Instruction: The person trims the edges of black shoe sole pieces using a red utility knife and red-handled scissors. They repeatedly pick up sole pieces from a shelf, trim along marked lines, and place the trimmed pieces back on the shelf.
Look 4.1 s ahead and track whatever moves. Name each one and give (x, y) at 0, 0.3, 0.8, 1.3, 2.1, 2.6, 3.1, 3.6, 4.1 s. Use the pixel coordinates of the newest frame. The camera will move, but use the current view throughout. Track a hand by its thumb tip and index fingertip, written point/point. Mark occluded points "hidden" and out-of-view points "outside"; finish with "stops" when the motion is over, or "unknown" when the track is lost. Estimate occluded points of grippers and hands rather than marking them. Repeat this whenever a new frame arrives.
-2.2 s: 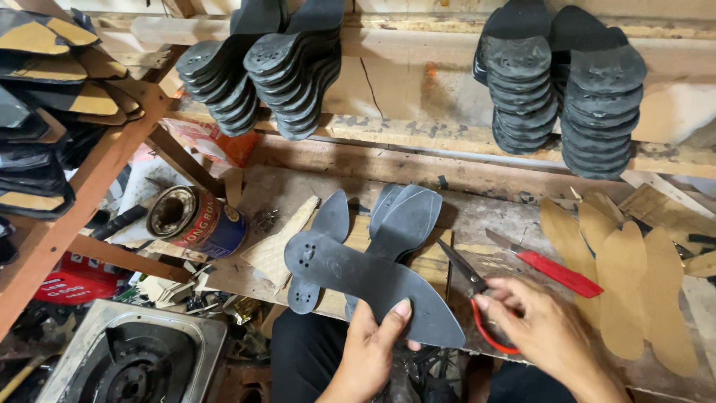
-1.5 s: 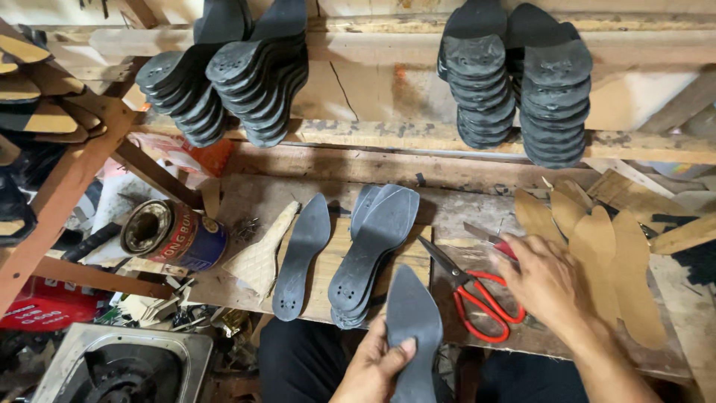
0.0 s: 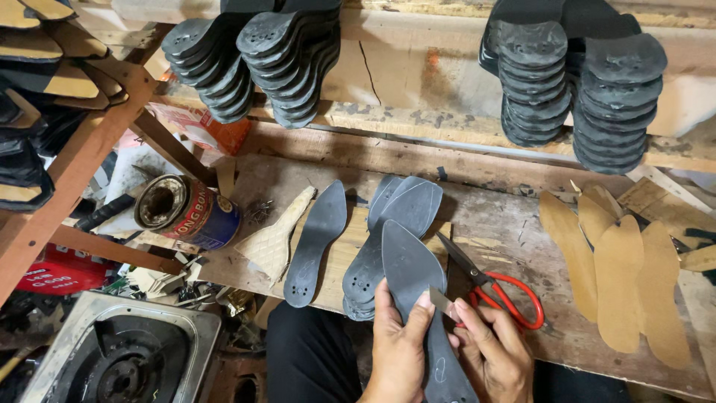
black pointed shoe sole: (428, 319) (431, 320) (425, 324) (439, 330) (427, 327) (421, 324) (408, 318) (396, 316) (310, 269)
red utility knife: (461, 321) (466, 321) (480, 319) (481, 317) (467, 337) (461, 324) (453, 314) (440, 309) (530, 244)
left hand: (427, 298)/(411, 273) (432, 299)/(414, 271) (428, 307)/(410, 273) (441, 319)/(419, 280) (431, 314)/(417, 281) (424, 313)/(409, 278) (411, 307)/(402, 274) (394, 306)/(388, 274) (317, 262)/(298, 226)
right hand: (458, 326)/(461, 301) (465, 328)/(466, 301) (483, 321)/(483, 295) (478, 321)/(481, 295) (469, 343)/(467, 316) (461, 331)/(463, 306) (453, 319)/(452, 291) (437, 312)/(437, 285) (526, 253)/(527, 233)

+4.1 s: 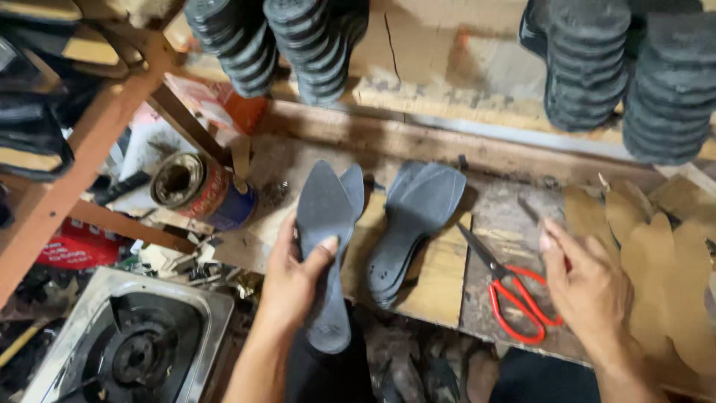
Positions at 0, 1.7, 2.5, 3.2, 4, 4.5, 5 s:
black pointed shoe sole: (324, 253) (327, 223) stops
black shoe sole with marked lines: (412, 226) (412, 226) (406, 205) (393, 289) (413, 310) (414, 314) (420, 320)
red utility knife: (553, 237) (541, 253) (530, 250) (466, 296) (452, 330) (449, 325) (480, 304)
right hand: (547, 247)/(549, 226) (526, 251)/(533, 234) (511, 251)/(522, 230) (468, 302)/(467, 275) (452, 330)/(453, 305) (450, 320)/(454, 296) (483, 310)/(484, 283)

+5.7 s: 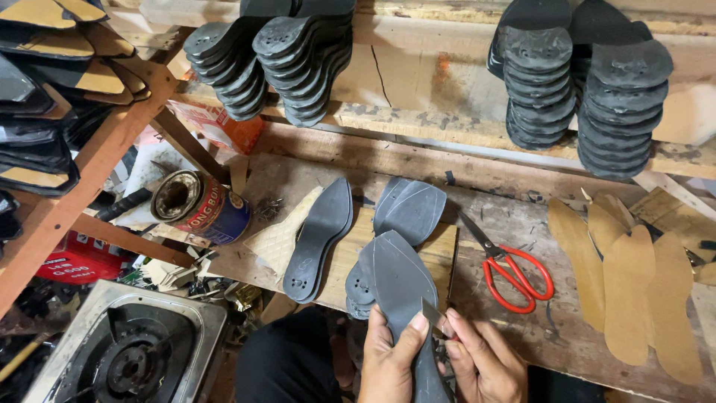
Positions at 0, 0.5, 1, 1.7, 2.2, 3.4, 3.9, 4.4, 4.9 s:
black shoe sole with marked lines: (414, 325) (410, 330) (394, 329) (390, 314) (393, 316) (415, 334) (411, 334) (411, 342) (404, 345)
red-handled scissors: (500, 259) (500, 259) (500, 259) (497, 257) (500, 259) (455, 362) (452, 368) (451, 373) (446, 376)
red utility knife: (452, 336) (450, 335) (542, 261) (591, 288) stops
left hand: (421, 317)/(410, 295) (416, 327)/(406, 303) (406, 327)/(392, 299) (386, 285)/(391, 275) (389, 292)/(387, 273) (407, 312)/(403, 290) (402, 313)/(399, 289) (405, 322)/(404, 303) (396, 308)/(391, 284)
right hand: (454, 341)/(454, 312) (447, 339)/(449, 311) (539, 262)/(539, 246) (508, 287)/(510, 264) (509, 296)/(509, 272) (446, 361)/(436, 349) (444, 376)/(434, 359) (440, 379)/(428, 364) (442, 382)/(432, 371)

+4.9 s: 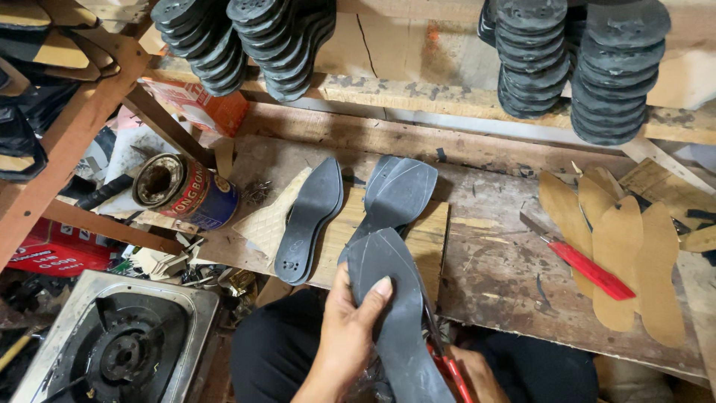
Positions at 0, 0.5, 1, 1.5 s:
black shoe sole with marked lines: (398, 322) (394, 324) (392, 332) (386, 337)
left hand: (389, 287)/(384, 263) (386, 286)/(380, 261) (385, 295)/(382, 268) (386, 302)/(384, 276)
right hand: (436, 356)/(426, 346) (433, 360)/(425, 356) (433, 370)/(425, 367) (432, 378)/(441, 380)

